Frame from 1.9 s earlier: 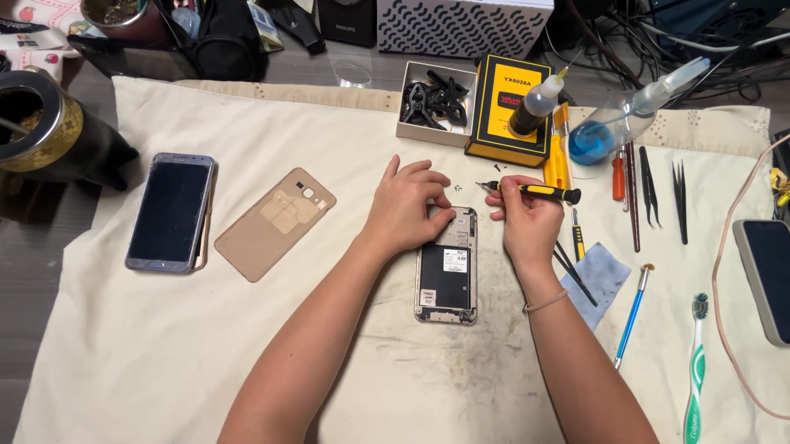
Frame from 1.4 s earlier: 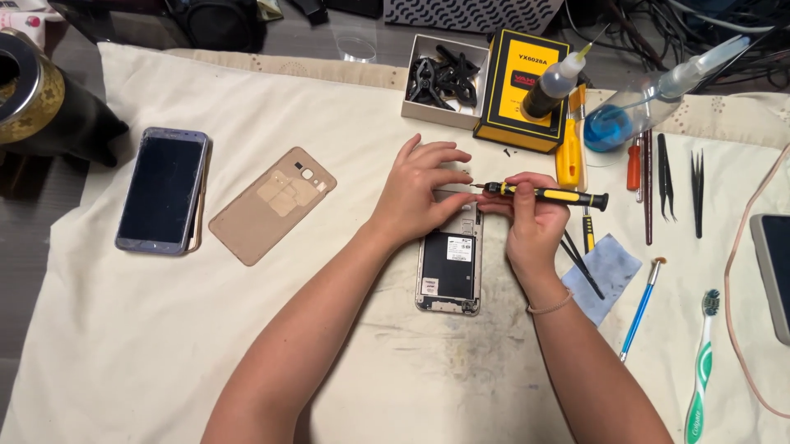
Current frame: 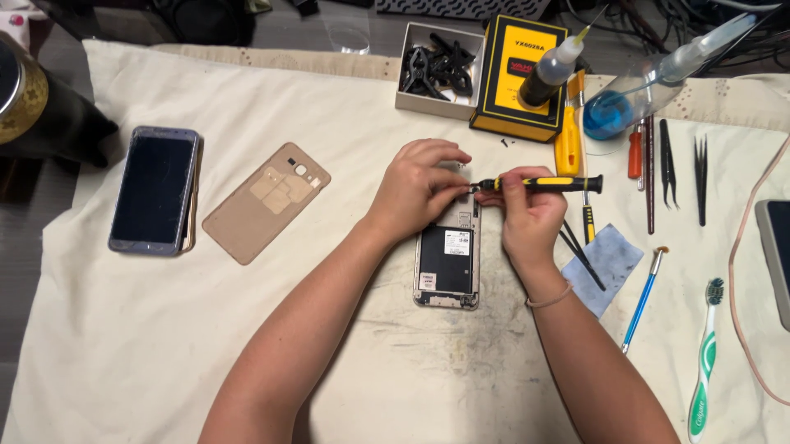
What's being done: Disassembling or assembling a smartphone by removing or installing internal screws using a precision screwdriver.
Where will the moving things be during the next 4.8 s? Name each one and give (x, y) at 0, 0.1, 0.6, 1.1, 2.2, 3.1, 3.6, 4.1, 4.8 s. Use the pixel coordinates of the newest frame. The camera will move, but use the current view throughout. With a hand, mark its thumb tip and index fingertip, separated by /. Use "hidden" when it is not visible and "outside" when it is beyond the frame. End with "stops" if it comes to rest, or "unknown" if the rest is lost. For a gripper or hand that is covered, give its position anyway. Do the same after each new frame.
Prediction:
black and yellow precision screwdriver: (539, 184) (535, 188) (530, 186) (516, 186) (496, 172) (481, 175) (484, 174) (482, 170) (486, 177)
left hand: (467, 188)/(467, 184) (466, 190)/(466, 186) (444, 162)/(442, 134) (425, 148)/(423, 127) (496, 184)/(500, 136) (482, 174)/(489, 172) (488, 173)/(495, 175) (487, 173)/(491, 171) (493, 175)/(490, 178)
right hand: (510, 173)/(506, 178) (493, 176)/(501, 181) (494, 178)/(496, 191) (480, 181)/(484, 194) (469, 182)/(473, 190) (461, 193)/(470, 178) (465, 194)/(464, 183) (467, 188)/(470, 174) (466, 192)/(468, 182)

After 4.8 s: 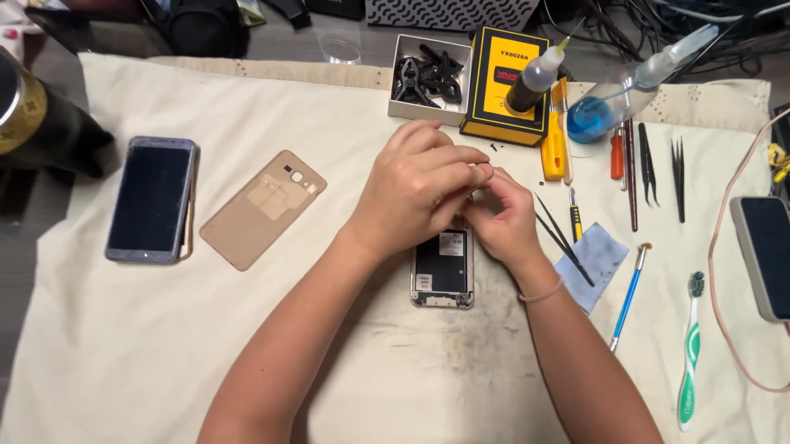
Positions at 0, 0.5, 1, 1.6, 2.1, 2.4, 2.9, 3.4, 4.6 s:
black and yellow precision screwdriver: (478, 181) (478, 173) (473, 170) (474, 179) (467, 178) (466, 177) (525, 165) (515, 165) (521, 169)
left hand: (485, 179)/(482, 181) (483, 167)/(480, 173) (475, 165)/(472, 171) (480, 177)/(479, 180) (479, 173)/(471, 181) (479, 169)/(471, 179) (426, 139)/(428, 115) (425, 172)/(428, 158) (452, 180)/(453, 170)
right hand: (458, 196)/(460, 186) (453, 198)/(453, 192) (465, 194)/(456, 182) (461, 195)/(456, 187) (453, 198)/(455, 187) (450, 196)/(456, 187) (499, 167)/(500, 169) (484, 164)/(490, 156) (493, 165)/(494, 165)

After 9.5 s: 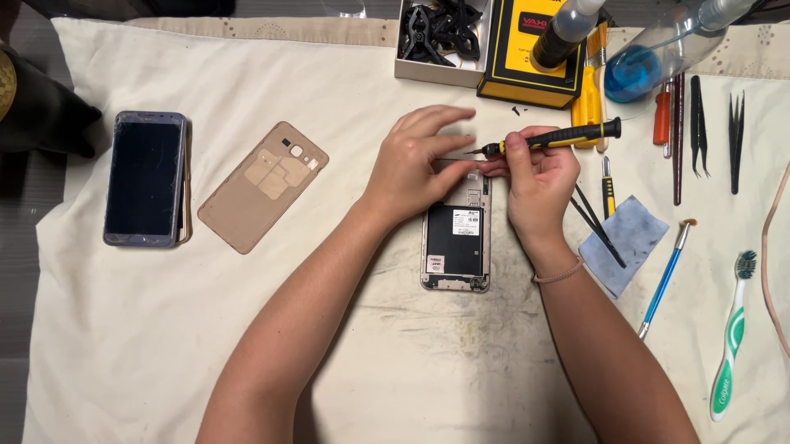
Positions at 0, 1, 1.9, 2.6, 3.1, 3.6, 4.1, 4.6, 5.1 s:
black and yellow precision screwdriver: (549, 139) (566, 209) (515, 219) (525, 235) (531, 235) (532, 241) (531, 245) (535, 256) (528, 248)
left hand: (474, 163)/(475, 142) (439, 290)/(430, 191) (511, 252)/(522, 194) (518, 261)/(537, 241) (528, 258)/(545, 240) (525, 256)/(548, 245) (526, 260)/(549, 249) (534, 273)/(553, 260) (530, 265)/(549, 250)
right hand: (512, 136)/(515, 139) (524, 210)/(532, 217) (488, 239)/(504, 227) (499, 241)/(509, 207) (516, 239)/(512, 237) (513, 238)/(529, 223) (519, 245)/(515, 228) (513, 243)/(527, 232) (518, 246)/(512, 229)

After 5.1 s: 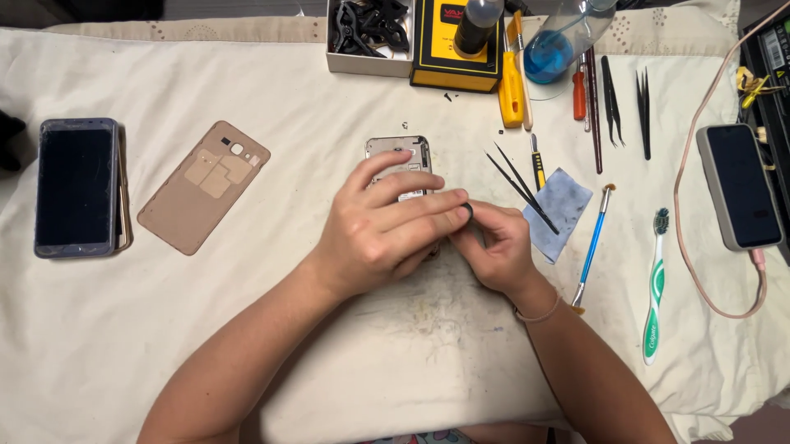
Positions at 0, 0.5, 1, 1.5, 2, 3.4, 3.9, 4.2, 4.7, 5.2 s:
black and yellow precision screwdriver: (456, 218) (464, 223) (466, 225) (464, 224) (471, 221) (460, 213) (459, 204) (459, 205) (486, 191) (471, 109)
left hand: (444, 227)/(464, 214) (455, 232)/(474, 221) (457, 238)/(476, 220) (471, 229)/(475, 225) (455, 229)/(469, 224) (446, 226)/(462, 213) (452, 208)/(460, 204) (453, 207)/(458, 204) (370, 153)/(362, 126) (383, 164)/(378, 139)
right hand: (454, 222)/(448, 207) (445, 221)/(457, 206) (456, 222)/(442, 208) (444, 224)/(444, 209) (705, 154)/(756, 120) (651, 150)/(694, 110) (441, 216)/(447, 210) (429, 209)/(446, 205) (456, 200)/(455, 205) (444, 111)/(438, 116)

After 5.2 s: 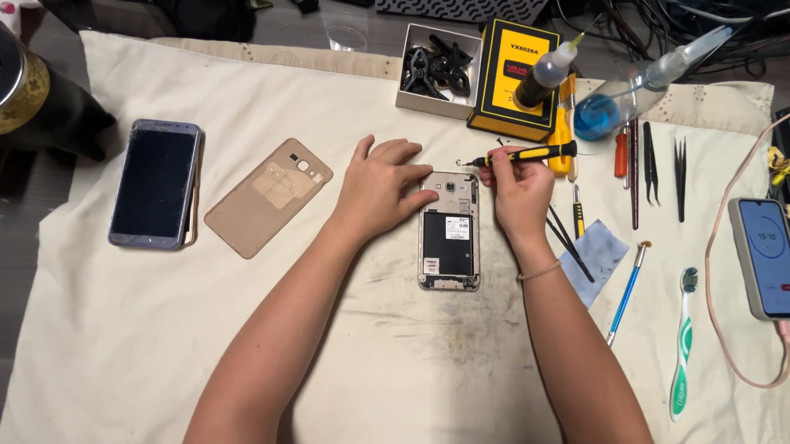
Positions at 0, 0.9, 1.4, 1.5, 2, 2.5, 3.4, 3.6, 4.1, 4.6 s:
black and yellow precision screwdriver: (523, 154) (508, 170) (508, 168) (508, 169) (509, 171) (506, 170) (512, 169) (510, 169) (510, 171) (501, 247)
left hand: (434, 194)/(431, 171) (439, 191)/(436, 167) (441, 187)/(443, 173) (442, 185)/(443, 175) (443, 187)/(444, 182) (445, 189)/(441, 186) (444, 184)/(441, 182) (444, 185)/(441, 183) (452, 193)/(448, 182) (415, 303)/(416, 220)
right hand: (497, 153)/(490, 156) (484, 164)/(473, 167) (487, 166)/(473, 169) (486, 166)/(472, 168) (482, 169)/(471, 172) (473, 172)/(471, 174) (486, 166)/(478, 170) (483, 166)/(475, 170) (474, 170)/(475, 175) (465, 252)/(466, 256)

